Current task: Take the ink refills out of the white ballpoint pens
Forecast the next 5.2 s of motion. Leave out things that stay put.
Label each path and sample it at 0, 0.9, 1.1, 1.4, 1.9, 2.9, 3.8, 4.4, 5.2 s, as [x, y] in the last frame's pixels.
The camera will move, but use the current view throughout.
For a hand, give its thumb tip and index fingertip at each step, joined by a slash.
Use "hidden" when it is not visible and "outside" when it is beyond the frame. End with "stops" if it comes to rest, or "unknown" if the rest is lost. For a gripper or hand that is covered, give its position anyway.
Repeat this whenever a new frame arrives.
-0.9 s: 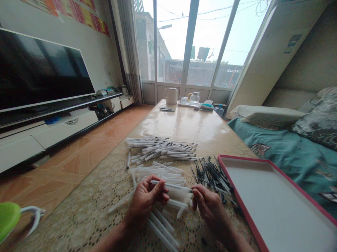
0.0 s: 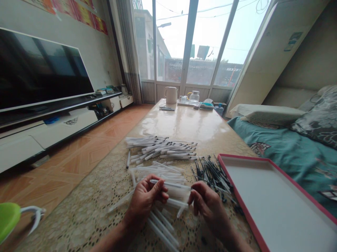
white ballpoint pen: [171, 184] [138, 171] hidden hidden hidden hidden hidden hidden hidden
white ballpoint pen: hidden hidden hidden [178, 157] [178, 157] [174, 182] [174, 193] [174, 194] [178, 199]
ink refill with black tip: hidden [212, 174] [221, 174] hidden hidden hidden hidden hidden hidden
left hand: [164, 181]/[161, 183] [148, 169]/[144, 167] [152, 171]/[144, 160] [157, 176]/[153, 167] [157, 176]/[155, 169] [164, 185]/[164, 182] [170, 187]/[162, 204] [171, 188]/[160, 206] [173, 196]/[164, 210]
right hand: [192, 191]/[191, 196] [217, 178]/[216, 179] [224, 177]/[226, 176] [209, 178]/[207, 178] [188, 158]/[184, 157] [187, 187]/[186, 186] [179, 196]/[188, 201] [179, 199]/[187, 205] [183, 201]/[192, 211]

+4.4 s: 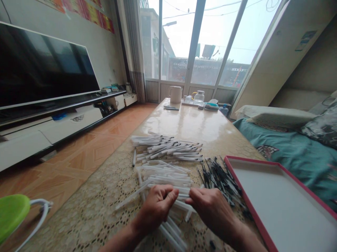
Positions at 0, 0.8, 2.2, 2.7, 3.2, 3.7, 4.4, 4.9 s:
white ballpoint pen: [183, 195] [186, 199] [181, 190] [177, 182] stops
left hand: [180, 189]/[169, 206] [182, 197]/[173, 210] [180, 189]/[180, 189] [171, 180]/[170, 179] stops
right hand: [187, 200]/[195, 206] [191, 202]/[201, 213] [191, 198]/[190, 203] [200, 188]/[198, 201] [200, 190]/[198, 199] [199, 188]/[199, 201] [198, 190]/[197, 190] [201, 188]/[200, 201]

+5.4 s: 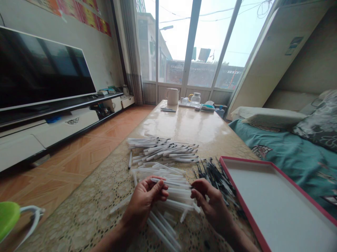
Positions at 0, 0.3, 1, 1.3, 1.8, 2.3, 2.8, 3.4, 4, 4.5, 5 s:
ink refill with black tip: hidden hidden hidden hidden [187, 189] [225, 173] hidden hidden hidden hidden hidden
left hand: [165, 182]/[165, 182] [166, 182]/[165, 182] [166, 182]/[165, 183] [166, 182]/[165, 181] [164, 181]/[163, 181] [150, 173]/[144, 161] [164, 189]/[165, 174] [165, 190]/[169, 176] [163, 192]/[167, 176] [164, 194]/[168, 179] [162, 196]/[166, 181]
right hand: [193, 190]/[192, 193] [194, 189]/[194, 200] [193, 188]/[192, 197] [192, 189]/[191, 191] [195, 187]/[197, 193] [232, 173]/[233, 172] [211, 178]/[211, 179] [209, 179]/[209, 182] [204, 182]/[204, 186] [202, 187]/[200, 191] [197, 192]/[194, 197]

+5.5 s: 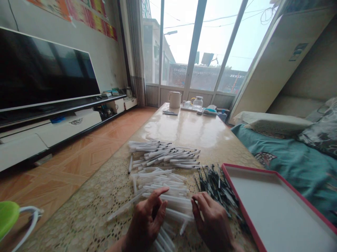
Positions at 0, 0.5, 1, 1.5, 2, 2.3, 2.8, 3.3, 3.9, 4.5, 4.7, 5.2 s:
white ballpoint pen: [187, 167] [187, 167] [179, 168] [179, 194] [181, 210] [180, 208] [180, 212] [205, 189] [183, 196] [172, 193] stops
left hand: [164, 204]/[168, 191] [162, 198]/[165, 187] [161, 195]/[165, 188] [165, 196]/[172, 188] [173, 209]/[171, 213] [170, 204]/[164, 219] [170, 206]/[163, 220] [154, 181]/[149, 200] [170, 196]/[170, 184] [164, 188]/[163, 187] stops
right hand: [196, 201]/[192, 205] [193, 179]/[189, 178] [192, 173]/[190, 175] [197, 201]/[193, 204] [189, 213]/[197, 223] [186, 213]/[195, 219] [186, 214]/[193, 226] [202, 196]/[208, 204] [190, 204]/[189, 207] [197, 197]/[195, 212] [196, 198]/[194, 212] [192, 202]/[192, 202]

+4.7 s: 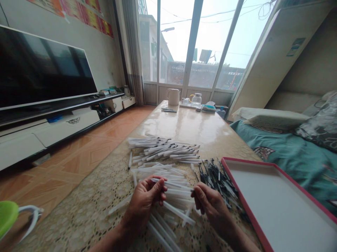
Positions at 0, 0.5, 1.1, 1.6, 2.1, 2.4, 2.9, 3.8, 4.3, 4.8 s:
ink refill with black tip: hidden hidden hidden hidden hidden hidden [188, 186] [218, 175] hidden hidden
left hand: [165, 180]/[164, 181] [164, 179]/[164, 182] [166, 181]/[164, 182] [165, 180]/[164, 182] [165, 180]/[164, 182] [166, 181]/[164, 183] [164, 179]/[163, 180] [160, 175]/[153, 164] [160, 176]/[157, 169] [159, 176]/[157, 170]
right hand: [196, 190]/[194, 203] [192, 193]/[192, 193] [194, 191]/[193, 197] [195, 190]/[193, 197] [195, 191]/[193, 196] [195, 191]/[193, 197] [193, 189]/[194, 190] [229, 172]/[232, 167] [191, 168]/[189, 166] [188, 162]/[186, 163]

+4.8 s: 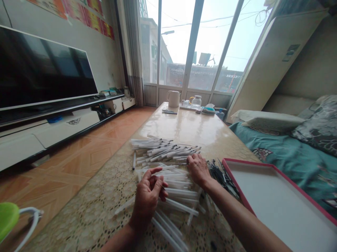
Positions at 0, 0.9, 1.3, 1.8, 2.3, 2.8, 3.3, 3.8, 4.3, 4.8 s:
white ballpoint pen: [181, 158] [186, 176] [182, 193] [180, 195] [183, 201] [210, 175] [185, 186] [176, 181] stops
left hand: [165, 176]/[162, 171] [174, 182]/[171, 171] [175, 190]/[176, 195] [173, 187]/[165, 203] [178, 195]/[169, 209] [156, 170]/[153, 187] [170, 183]/[168, 174] [170, 179]/[169, 179] [170, 179]/[167, 181] [170, 180]/[166, 182]
right hand: [191, 163]/[189, 163] [197, 185]/[191, 183] [189, 199]/[192, 208] [186, 202]/[193, 207] [187, 205]/[194, 216] [211, 182]/[215, 189] [193, 193]/[193, 199] [200, 186]/[196, 198] [197, 187]/[198, 200] [198, 186]/[196, 197]

